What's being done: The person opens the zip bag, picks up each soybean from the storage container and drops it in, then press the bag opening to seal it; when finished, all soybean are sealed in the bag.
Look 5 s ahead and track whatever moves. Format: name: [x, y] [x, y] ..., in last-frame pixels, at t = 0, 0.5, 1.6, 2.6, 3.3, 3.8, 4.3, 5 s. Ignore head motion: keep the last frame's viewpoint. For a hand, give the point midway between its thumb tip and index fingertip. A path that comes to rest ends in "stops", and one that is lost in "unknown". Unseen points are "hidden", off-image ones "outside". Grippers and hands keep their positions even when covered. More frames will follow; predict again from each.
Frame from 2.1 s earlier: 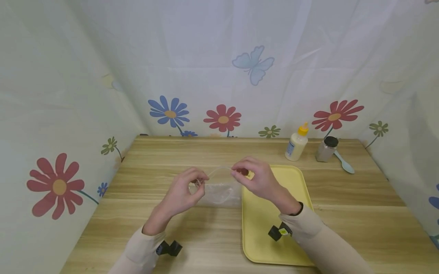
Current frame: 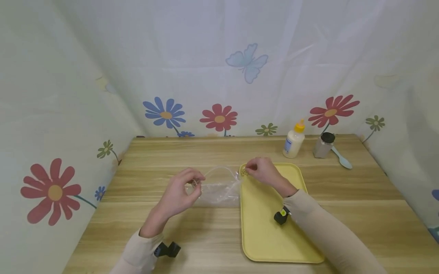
small yellow soybean: hidden hidden [247, 172] [247, 170] [246, 167] [241, 169] [232, 172] [229, 171]
right hand: [241, 169] [241, 172] [243, 173] [243, 170] [243, 167] [237, 170] [228, 173] [226, 172]

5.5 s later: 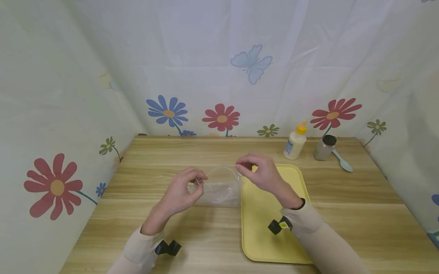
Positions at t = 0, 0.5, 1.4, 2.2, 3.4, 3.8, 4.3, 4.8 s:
right hand: [232, 166] [236, 162] [243, 164] [245, 167] [245, 169] [245, 168] stops

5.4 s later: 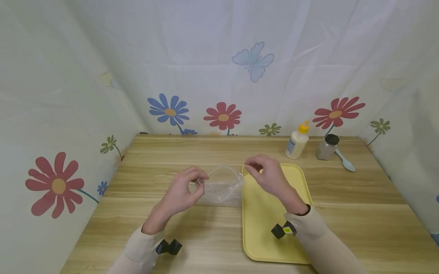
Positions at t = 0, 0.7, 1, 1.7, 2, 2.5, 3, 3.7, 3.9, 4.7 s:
small yellow soybean: [245, 165] [237, 173] [234, 173] hidden hidden hidden hidden hidden hidden hidden
right hand: [241, 166] [233, 174] [231, 174] [237, 166] [238, 165] [240, 167] [239, 169] [240, 173] stops

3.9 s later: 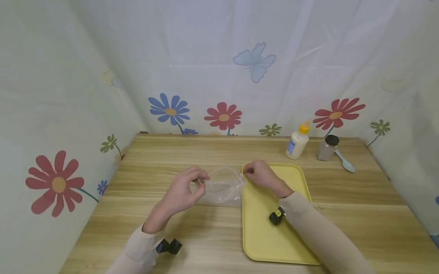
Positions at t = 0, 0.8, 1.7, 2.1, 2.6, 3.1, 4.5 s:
small yellow soybean: hidden [244, 175] [247, 168] [248, 166] [247, 166] [242, 168] [239, 166]
right hand: [240, 174] [240, 174] [243, 168] [244, 167] [245, 166] [239, 169] [235, 167]

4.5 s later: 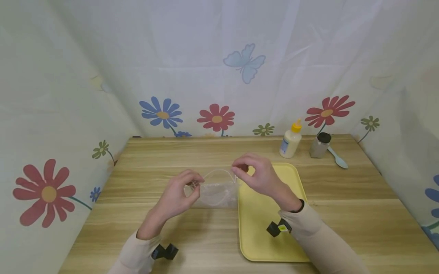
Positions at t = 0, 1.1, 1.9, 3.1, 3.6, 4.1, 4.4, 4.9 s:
right hand: [228, 168] [233, 165] [235, 165] [237, 171] stops

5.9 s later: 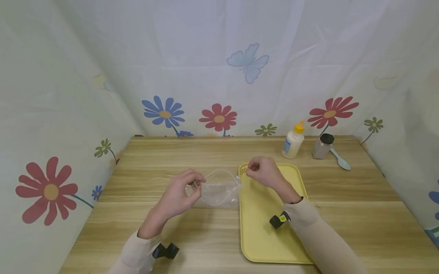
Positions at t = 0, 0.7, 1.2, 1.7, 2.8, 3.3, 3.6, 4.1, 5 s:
small yellow soybean: [246, 170] [246, 171] [242, 171] [235, 173] hidden hidden hidden hidden hidden
right hand: [244, 170] [243, 170] [239, 170] [232, 173] [233, 167] [235, 164] [236, 164] [237, 166] [237, 171]

